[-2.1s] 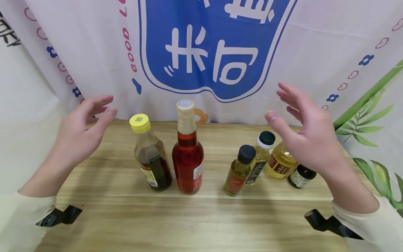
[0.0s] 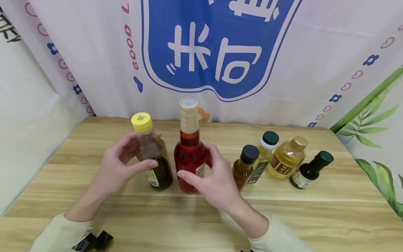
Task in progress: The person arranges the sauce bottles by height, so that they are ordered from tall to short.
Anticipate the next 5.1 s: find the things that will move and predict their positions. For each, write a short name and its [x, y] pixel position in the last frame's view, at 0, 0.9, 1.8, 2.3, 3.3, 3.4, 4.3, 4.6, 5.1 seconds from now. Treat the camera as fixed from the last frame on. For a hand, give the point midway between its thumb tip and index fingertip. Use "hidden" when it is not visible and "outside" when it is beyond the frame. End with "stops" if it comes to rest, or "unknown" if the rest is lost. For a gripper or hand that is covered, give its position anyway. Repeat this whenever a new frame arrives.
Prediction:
tall red bottle with cream cap: [190, 153] [190, 154] [190, 154] [190, 154] [189, 152] [187, 150] [184, 124] [182, 119] [174, 111]
right hand: [182, 155] [182, 156] [181, 158] [181, 158] [179, 154] [178, 152] [174, 127] [174, 121] [167, 114]

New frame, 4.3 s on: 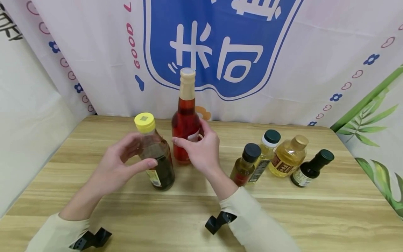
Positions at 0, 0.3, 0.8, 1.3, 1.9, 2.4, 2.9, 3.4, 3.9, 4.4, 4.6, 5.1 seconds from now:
tall red bottle with cream cap: [186, 122] [184, 118] [176, 110] [173, 103] [172, 101] [169, 103] stops
right hand: [176, 125] [176, 120] [169, 113] [167, 105] [166, 103] [164, 106] stops

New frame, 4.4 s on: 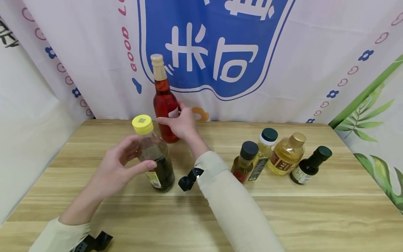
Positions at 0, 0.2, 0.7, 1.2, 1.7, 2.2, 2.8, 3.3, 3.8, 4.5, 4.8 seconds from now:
right hand: [160, 110] [160, 110] [161, 109] [167, 99] [169, 100] [194, 107] [252, 112] [257, 142] [255, 153] stops

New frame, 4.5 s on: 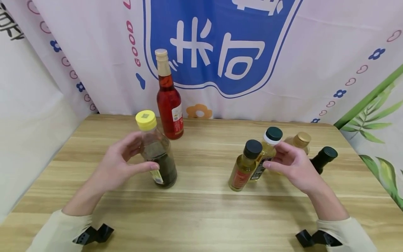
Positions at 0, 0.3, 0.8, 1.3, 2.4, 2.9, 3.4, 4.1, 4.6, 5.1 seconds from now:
dark vinegar bottle with yellow cap: [156, 151] [157, 151] [157, 151] [157, 151] [159, 151] [163, 143] [179, 127] [191, 116] [194, 112] [194, 111]
left hand: [150, 149] [151, 151] [152, 151] [153, 151] [155, 151] [160, 142] [175, 124] [186, 111] [188, 108] [189, 107]

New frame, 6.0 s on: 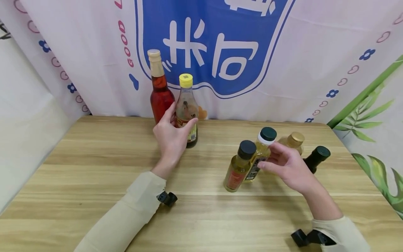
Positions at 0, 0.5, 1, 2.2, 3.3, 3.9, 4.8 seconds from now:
left hand: [180, 109] [179, 111] [179, 111] [179, 111] [221, 134] [237, 160] [233, 165]

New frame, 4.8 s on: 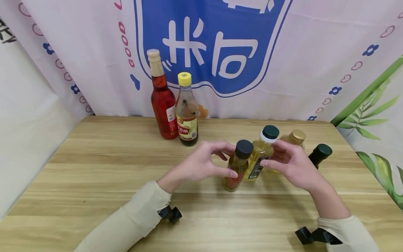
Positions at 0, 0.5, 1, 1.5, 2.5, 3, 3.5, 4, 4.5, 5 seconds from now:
oil bottle with green cap and white collar: [261, 152] [261, 152] [261, 153] [262, 153] [240, 126] [228, 120] [222, 120] [215, 117] [210, 117] [209, 117]
right hand: [254, 153] [254, 154] [253, 154] [254, 153] [234, 126] [223, 119] [219, 117] [210, 114] [206, 115] [204, 116]

